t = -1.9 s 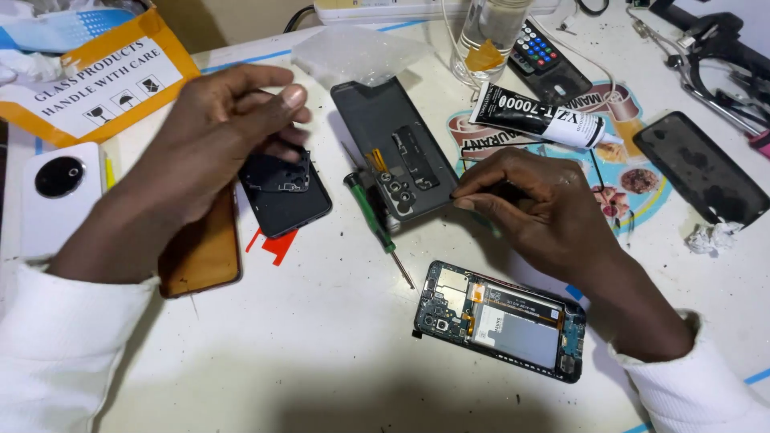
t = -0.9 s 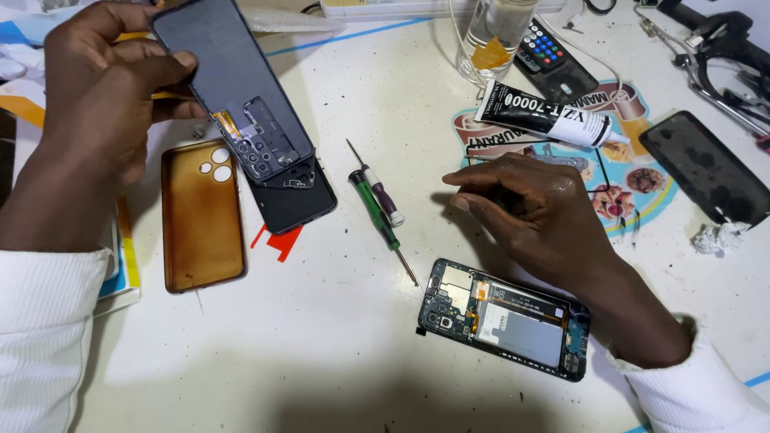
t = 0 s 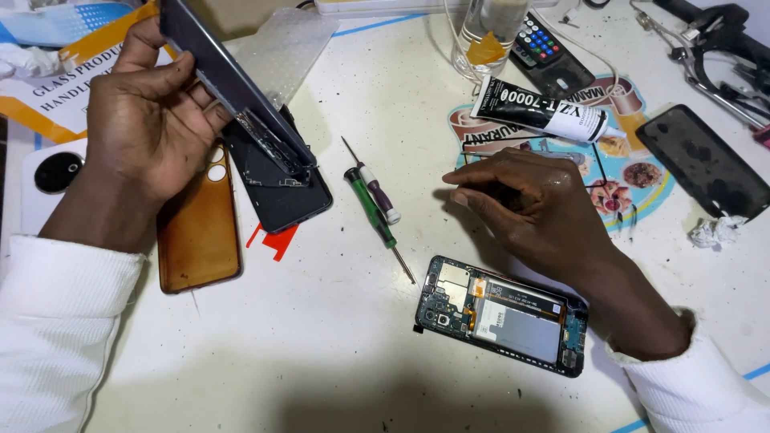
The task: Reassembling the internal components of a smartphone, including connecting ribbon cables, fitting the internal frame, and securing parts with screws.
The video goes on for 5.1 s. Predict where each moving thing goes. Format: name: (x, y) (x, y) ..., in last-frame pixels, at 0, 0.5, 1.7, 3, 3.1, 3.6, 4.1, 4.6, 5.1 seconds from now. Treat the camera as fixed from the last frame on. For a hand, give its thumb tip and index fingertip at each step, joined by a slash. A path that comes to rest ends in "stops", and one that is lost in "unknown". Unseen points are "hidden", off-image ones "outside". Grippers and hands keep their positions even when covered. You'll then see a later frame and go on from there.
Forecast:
dark grey phone back cover: (235, 87) (201, 113) (326, 84) (399, 167) (398, 167) (419, 185) (417, 194) (438, 246) (500, 323)
opened smartphone with exposed internals: (500, 315) (500, 315) (500, 315) (503, 313) (505, 313) (519, 297) (520, 334) (518, 270) (518, 283)
narrow black speaker frame piece: (274, 144) (269, 185) stops
left hand: (193, 66)/(180, 28) (185, 73)/(187, 35) (259, 70)/(266, 31) (409, 196)/(432, 181) (408, 195)/(438, 194) (426, 213)/(460, 211) (428, 227)/(463, 235) (446, 274)/(476, 242) (381, 341)/(465, 274)
right hand: (456, 194)/(448, 176) (451, 201)/(443, 183) (443, 209)/(439, 145) (493, 360)/(519, 268) (497, 358)/(533, 272) (489, 314)/(531, 262) (443, 245)/(447, 239) (485, 282)/(488, 269) (526, 344)/(527, 293)

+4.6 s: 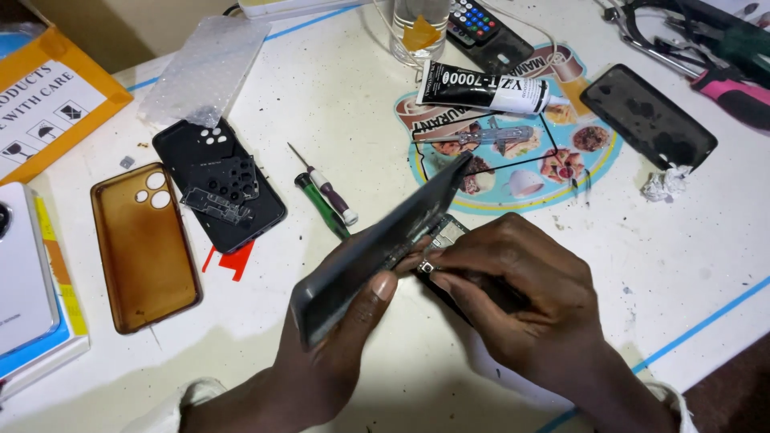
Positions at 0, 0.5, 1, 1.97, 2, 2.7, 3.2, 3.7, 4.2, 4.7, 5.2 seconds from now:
dark grey phone back cover: (383, 247) (458, 313) (409, 353) (416, 344) (417, 342) (424, 353) (422, 353) (419, 354) (423, 361) (426, 357) (424, 353)
opened smartphone with exposed internals: (463, 259) (468, 271) (473, 281) (462, 289) (463, 288) (474, 292) (470, 300) (465, 275) (457, 266) (455, 267) (449, 264)
left hand: (391, 274)/(423, 235) (343, 351)/(412, 271) (355, 301)/(377, 297) (341, 302)/(387, 296) (336, 306)/(388, 297) (440, 276)/(453, 262) (449, 284)/(445, 270) (439, 267)/(450, 269) (428, 279)/(441, 280) (422, 271)/(439, 259) (398, 275)/(426, 269)
right hand: (434, 276)/(436, 262) (488, 329)/(486, 277) (457, 340)/(435, 320) (442, 286)/(437, 292) (446, 285)/(441, 290) (458, 275)/(455, 271) (443, 282)/(452, 273) (434, 304)/(466, 295) (444, 292)/(448, 287) (455, 286)/(453, 276) (451, 290)/(441, 283)

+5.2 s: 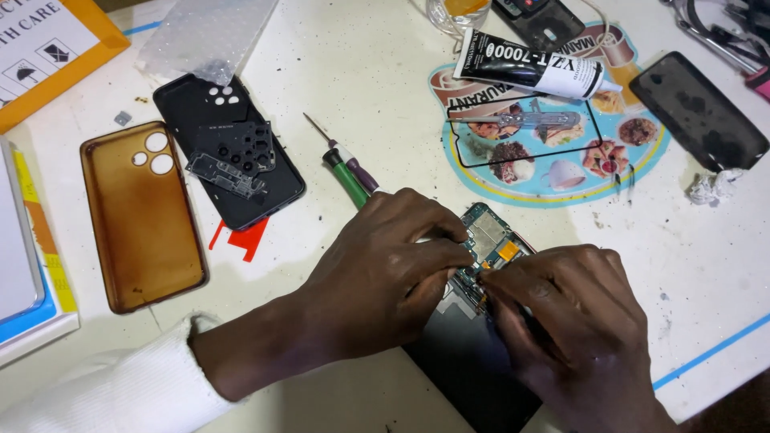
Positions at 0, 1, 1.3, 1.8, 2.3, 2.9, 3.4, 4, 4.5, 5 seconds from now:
dark grey phone back cover: (463, 355) (457, 354) (455, 351) (469, 352) (464, 350) (463, 349) (466, 354) (472, 349) (480, 307) (489, 286)
opened smartphone with exposed internals: (496, 259) (492, 258) (496, 256) (499, 257) (494, 257) (493, 254) (498, 252) (495, 252) (472, 199) (468, 200)
left hand: (435, 267)/(469, 263) (429, 265)/(467, 273) (430, 269)/(468, 271) (429, 269)/(471, 268) (433, 264)/(470, 269) (429, 264)/(468, 271) (434, 272)/(470, 269) (449, 264)/(476, 259) (446, 226)/(456, 205) (438, 234)/(441, 215)
right hand: (496, 288)/(485, 279) (499, 316)/(479, 282) (514, 372)/(476, 288) (515, 305)/(484, 279) (509, 295)/(484, 282) (505, 312)/(474, 278) (544, 353)/(484, 296) (501, 286)/(481, 270) (473, 225)/(458, 218) (479, 209)/(464, 196)

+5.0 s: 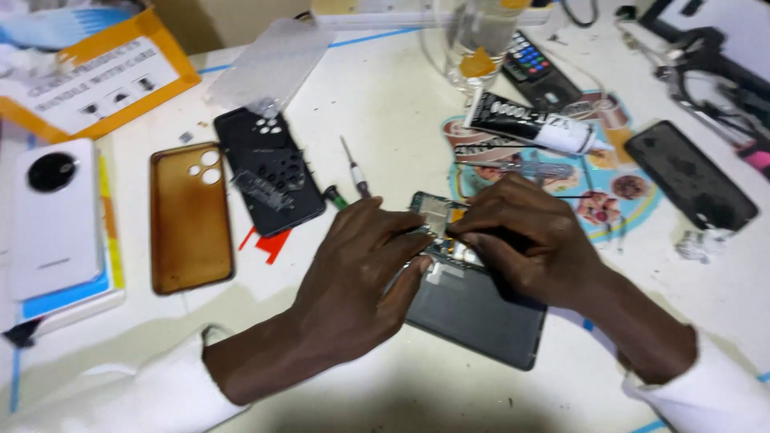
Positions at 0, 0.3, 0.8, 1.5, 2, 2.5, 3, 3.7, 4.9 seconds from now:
left hand: (426, 257)/(430, 242) (420, 266)/(429, 243) (416, 270)/(425, 252) (419, 274)/(423, 255) (420, 272)/(426, 252) (414, 267)/(425, 251) (409, 267)/(419, 254) (412, 271)/(423, 252) (409, 271)/(418, 256)
right hand: (463, 239)/(453, 228) (461, 244)/(453, 237) (460, 258)/(450, 253) (470, 258)/(445, 255) (484, 270)/(439, 254) (470, 253)/(448, 253) (479, 249)/(443, 256) (488, 258)/(446, 256) (486, 242)/(442, 253)

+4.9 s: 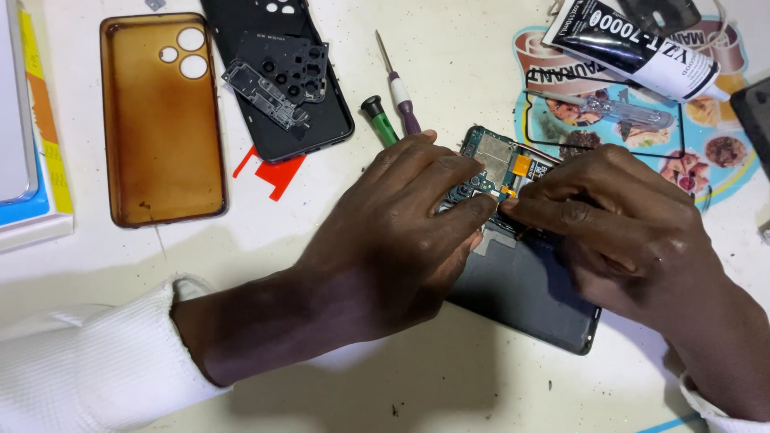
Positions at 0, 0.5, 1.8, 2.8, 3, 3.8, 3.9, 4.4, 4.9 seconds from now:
dark grey phone back cover: (520, 283) (518, 281) (520, 293) (573, 176) (590, 172) (601, 176) (603, 178) (593, 182) (573, 262)
opened smartphone with exposed internals: (517, 180) (520, 180) (571, 203) (602, 245) stops
left hand: (461, 226)/(482, 209) (460, 219)/(487, 204) (500, 234)/(502, 194) (488, 158)/(469, 115) (482, 148)/(459, 118) (513, 177)/(495, 120) (514, 177)/(500, 124) (512, 179)/(503, 126) (450, 245)/(480, 249)
right hand: (576, 201)/(508, 207) (569, 223)/(502, 202) (530, 348)/(553, 315) (635, 166)/(638, 135) (609, 216)/(626, 147) (564, 229)/(608, 154) (572, 225)/(604, 151) (562, 225)/(594, 165) (637, 271)/(625, 262)

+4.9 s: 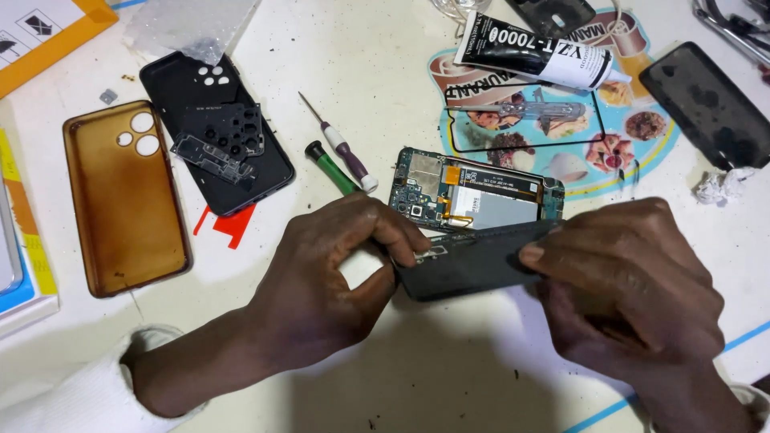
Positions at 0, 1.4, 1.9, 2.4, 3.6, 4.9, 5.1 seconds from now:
dark grey phone back cover: (487, 259) (465, 192) (463, 197) (463, 201) stops
left hand: (384, 262)/(404, 262) (456, 233)/(429, 250) (457, 228)/(426, 261) (455, 230)/(429, 264) (455, 234)/(427, 267) (456, 235)/(429, 268) (457, 234)/(434, 267)
right hand: (547, 257)/(532, 251) (460, 239)/(497, 140) (461, 243)/(486, 144) (456, 251)/(482, 151) (455, 253)/(480, 157) (454, 251)/(478, 158) (460, 250)/(479, 158)

